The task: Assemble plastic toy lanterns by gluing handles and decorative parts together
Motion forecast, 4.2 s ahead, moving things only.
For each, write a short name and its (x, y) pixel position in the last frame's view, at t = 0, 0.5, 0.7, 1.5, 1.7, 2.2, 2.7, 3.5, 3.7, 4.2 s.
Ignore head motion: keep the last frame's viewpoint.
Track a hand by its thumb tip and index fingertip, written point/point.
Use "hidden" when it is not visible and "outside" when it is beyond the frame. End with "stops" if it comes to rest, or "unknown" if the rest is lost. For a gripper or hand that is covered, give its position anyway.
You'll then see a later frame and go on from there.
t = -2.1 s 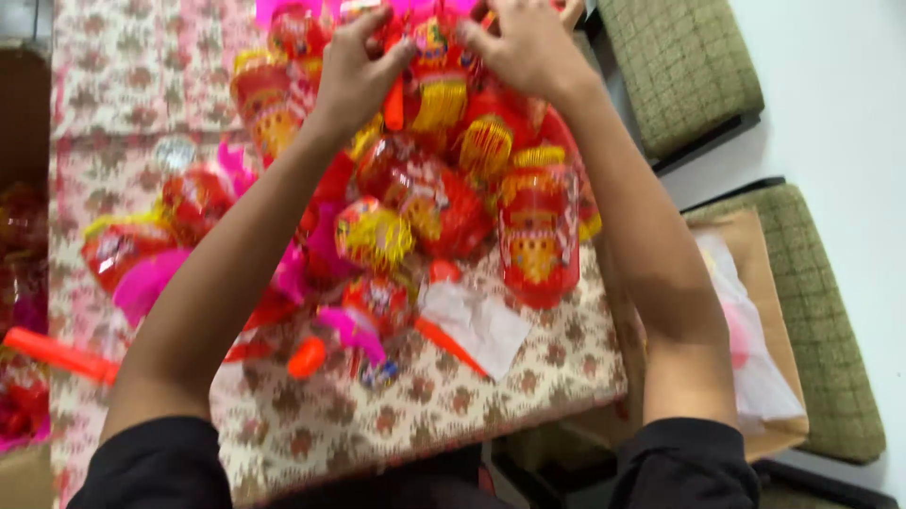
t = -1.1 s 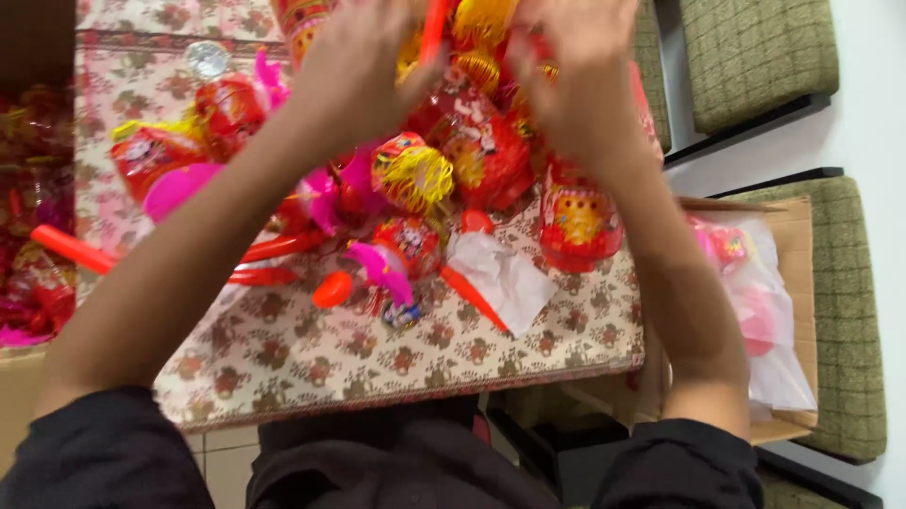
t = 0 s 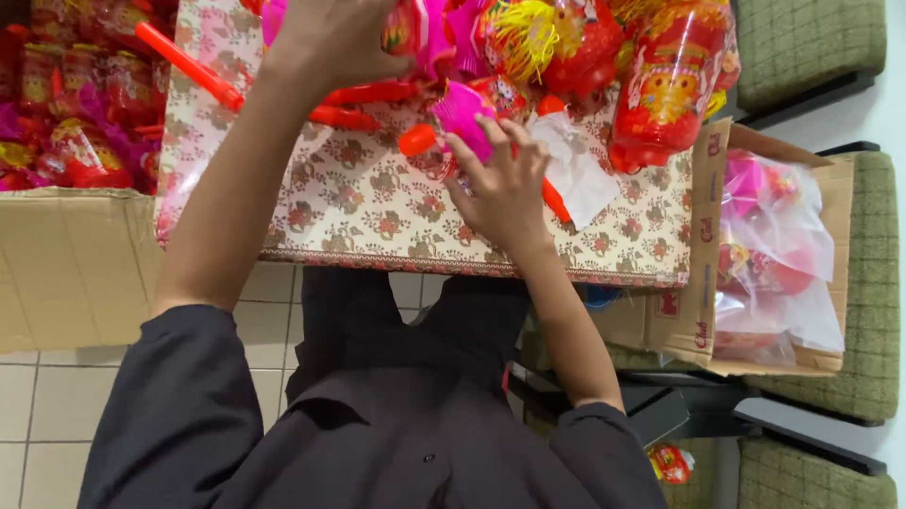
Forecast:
round red lantern with pink roof and yellow tassel: (340, 17) (320, 37) (310, 48) (393, 85) (376, 72) (409, 78) (288, 154) (263, 168) stops
orange-red tubular lantern handle: hidden hidden hidden (491, 41) (519, 33) (501, 84) (420, 180) (437, 205) (442, 204) (453, 191)
right hand: (448, 175)/(454, 132) (437, 154)/(442, 114) (439, 150)/(442, 108) (453, 35)/(456, 24) (513, 30)/(520, 24) (517, 37)/(481, 22) (397, 171)/(373, 122) (432, 214)/(428, 196) (439, 215)/(437, 195) (462, 208)/(465, 184)

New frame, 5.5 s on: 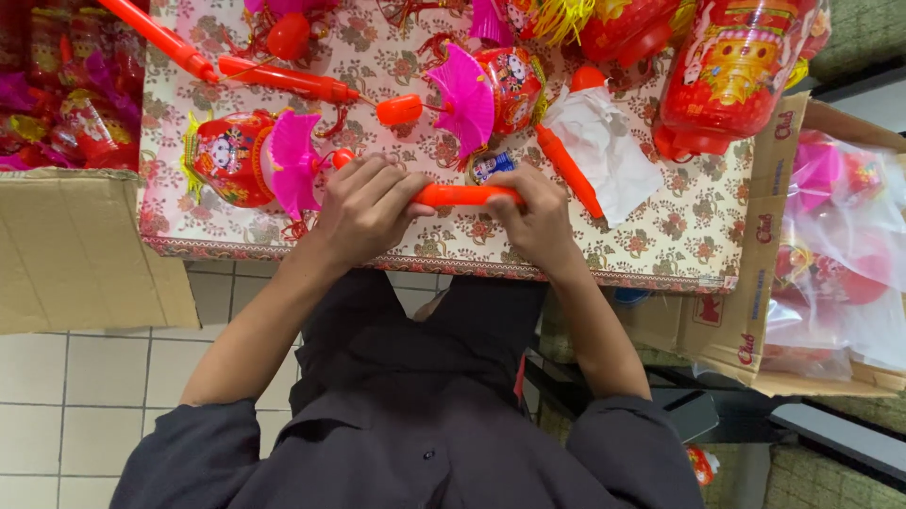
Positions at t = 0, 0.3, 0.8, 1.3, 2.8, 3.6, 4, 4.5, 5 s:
orange-red tubular lantern handle: (460, 195) (461, 198) (455, 199) (459, 203) (520, 186) (479, 171) (450, 178) (450, 205) (447, 226)
blue and white AA battery: (494, 171) (494, 171) (494, 171) (494, 171) hidden hidden (502, 177) (508, 174) (503, 253)
left hand: (435, 208)/(424, 179) (431, 204)/(422, 173) (441, 210)/(428, 180) (442, 208)/(430, 181) (443, 191)/(434, 170) (479, 187)/(486, 152) (464, 190)/(456, 169) (462, 205)/(456, 188) (455, 220)/(464, 207)
right hand: (491, 200)/(485, 190) (484, 212)/(483, 187) (481, 189)/(483, 217) (501, 200)/(474, 169) (502, 196)/(512, 165) (479, 185)/(494, 149) (499, 177)/(524, 159) (515, 170)/(525, 177) (512, 266)/(526, 269)

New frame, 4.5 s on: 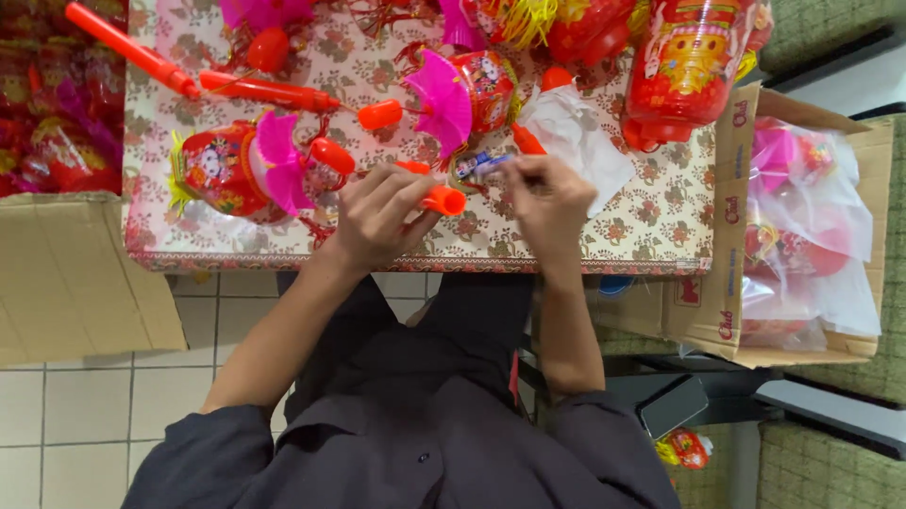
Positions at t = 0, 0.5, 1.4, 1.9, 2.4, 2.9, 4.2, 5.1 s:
orange-red tubular lantern handle: (436, 198) (435, 217) (445, 222) (447, 224) (407, 194) (398, 196) (404, 163) (428, 168)
blue and white AA battery: (488, 167) (489, 238) (500, 231) (502, 227) hidden hidden hidden hidden
blue and white AA battery: (471, 164) (471, 164) (471, 164) (471, 164) (471, 164) (471, 169) (418, 148) (435, 157)
left hand: (447, 198)/(440, 181) (441, 212)/(449, 198) (446, 230)/(459, 203) (444, 228)/(455, 207) (418, 211)/(407, 176) (412, 215)/(394, 171) (417, 179)/(395, 149) (454, 178)/(422, 162)
right hand: (495, 164)/(505, 170) (499, 252)/(513, 253) (511, 242)/(531, 241) (509, 238)/(529, 236) (525, 164)/(519, 171) (472, 165)/(483, 156) (445, 161)/(419, 148) (424, 211)/(424, 157)

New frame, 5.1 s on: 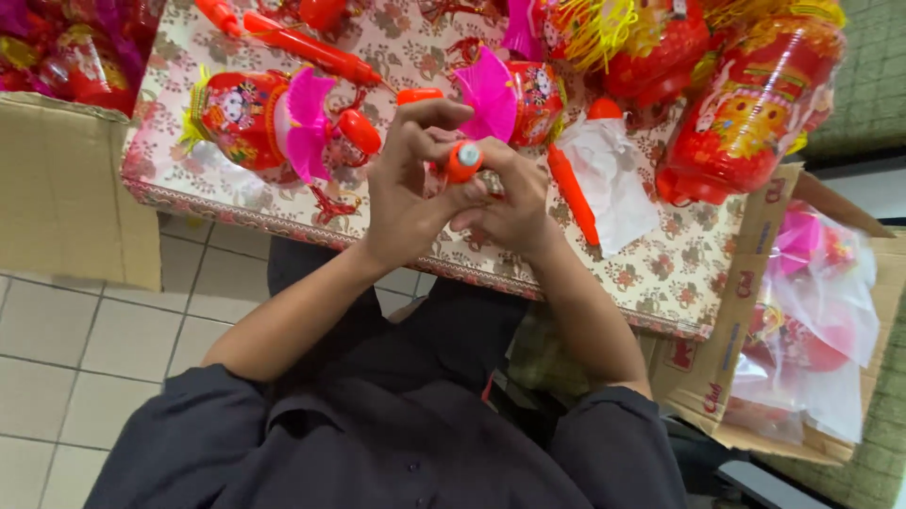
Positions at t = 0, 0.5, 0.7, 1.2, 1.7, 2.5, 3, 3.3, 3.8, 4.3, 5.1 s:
orange-red tubular lantern handle: (462, 164) (552, 201) (544, 193) (513, 195) (496, 205) (504, 207) (508, 206) (490, 202) (496, 213) (496, 208) (499, 224)
blue and white AA battery: (469, 154) (538, 186) (523, 181) (486, 185) hidden hidden hidden hidden hidden hidden hidden
left hand: (487, 181)/(458, 156) (454, 181)/(462, 148) (444, 162)/(456, 141) (478, 191)/(473, 167) (477, 200)/(473, 180) (486, 212)/(473, 180) (484, 196)/(481, 183) (484, 203)/(477, 180) (482, 208)/(480, 188) (487, 208)/(483, 185) (482, 217)/(482, 200)
right hand: (445, 207)/(459, 151) (560, 219)/(542, 179) (549, 209)/(535, 178) (516, 209)/(507, 180) (502, 217)/(506, 193) (515, 212)/(502, 205) (500, 215)/(498, 181) (490, 207)/(494, 189) (495, 211)/(488, 189) (519, 215)/(504, 206) (518, 221)/(499, 236)

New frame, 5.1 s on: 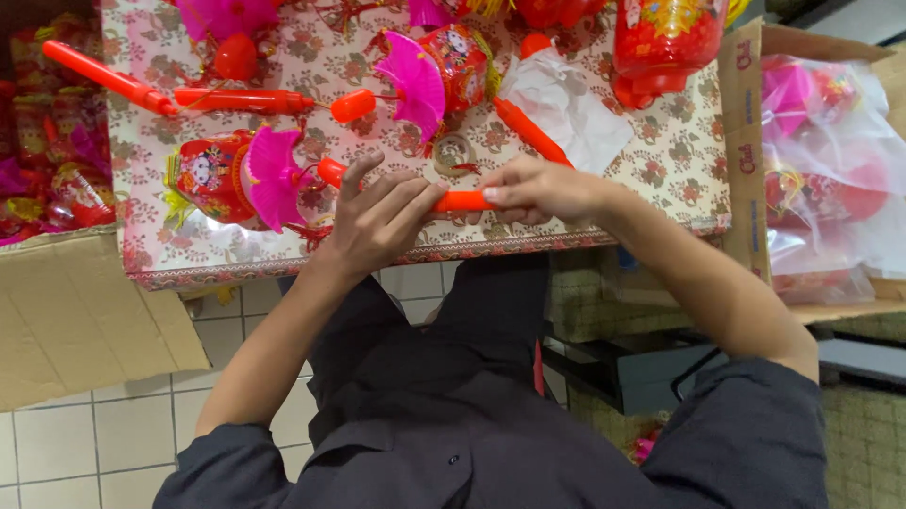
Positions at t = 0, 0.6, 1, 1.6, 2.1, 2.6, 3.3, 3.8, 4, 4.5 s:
round red lantern with pink roof and yellow tassel: (232, 177) (232, 177) (232, 177) (232, 177) (232, 177) (265, 193) (352, 188) (354, 198) (357, 198) (362, 199)
orange-red tubular lantern handle: (464, 201) (447, 186) (451, 198) (453, 201) (468, 177) (465, 182) (468, 171) (472, 175) stops
left hand: (445, 200)/(439, 185) (442, 195)/(428, 167) (444, 202)/(433, 179) (448, 212)/(432, 181) (425, 218)/(401, 166) (262, 227)/(252, 129) (316, 173)/(330, 204) (286, 201)/(351, 167) (270, 190)/(341, 143) (286, 182)/(339, 142)
right hand: (480, 192)/(471, 212) (471, 191)/(460, 162) (466, 192)/(460, 192) (462, 205)/(470, 201) (472, 191)/(461, 188) (475, 188)/(458, 176) (474, 171)/(452, 174) (504, 160)/(456, 191) (490, 168)/(462, 199) (489, 179)/(462, 194)

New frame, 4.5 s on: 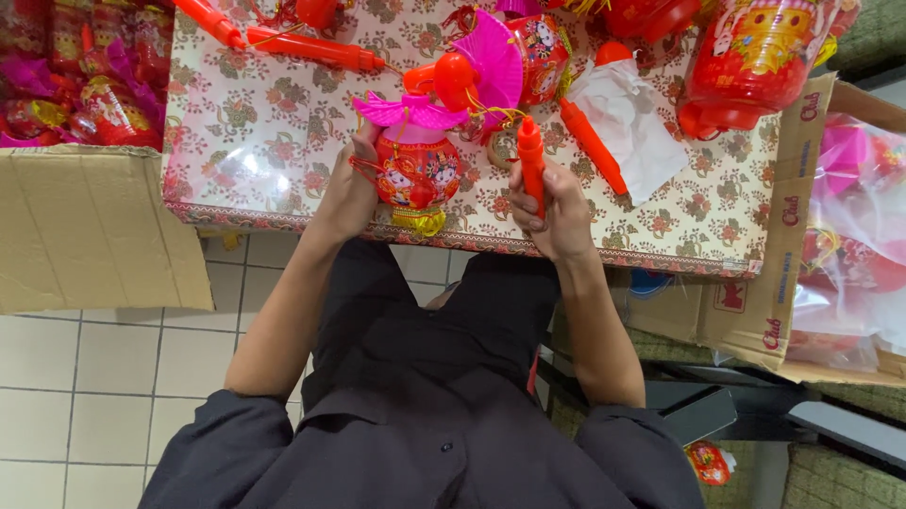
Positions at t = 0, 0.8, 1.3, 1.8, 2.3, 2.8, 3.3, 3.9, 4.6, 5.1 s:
round red lantern with pink roof and yellow tassel: (416, 165) (418, 171) (318, 111) (310, 90) stops
orange-red tubular lantern handle: (532, 164) (534, 168) (529, 160) (507, 140) (517, 168) (514, 152) (523, 140) (523, 154) (530, 135) (539, 126)
left hand: (352, 132)/(405, 102) (375, 135)/(414, 114) (352, 152)/(312, 63) (320, 148)/(304, 55) (502, 185)/(498, 137) (505, 139)/(482, 137) (510, 138)/(484, 126) (516, 156)/(484, 133) (514, 142)/(483, 118) (516, 131)/(498, 104)
right hand: (547, 171)/(513, 181) (547, 165)/(513, 185) (545, 169)/(528, 151) (527, 141)/(506, 129) (533, 162)/(514, 159) (524, 149)/(520, 165) (546, 129)/(537, 141) (559, 152)/(561, 156) (535, 147)/(545, 125) (547, 130)/(547, 113)

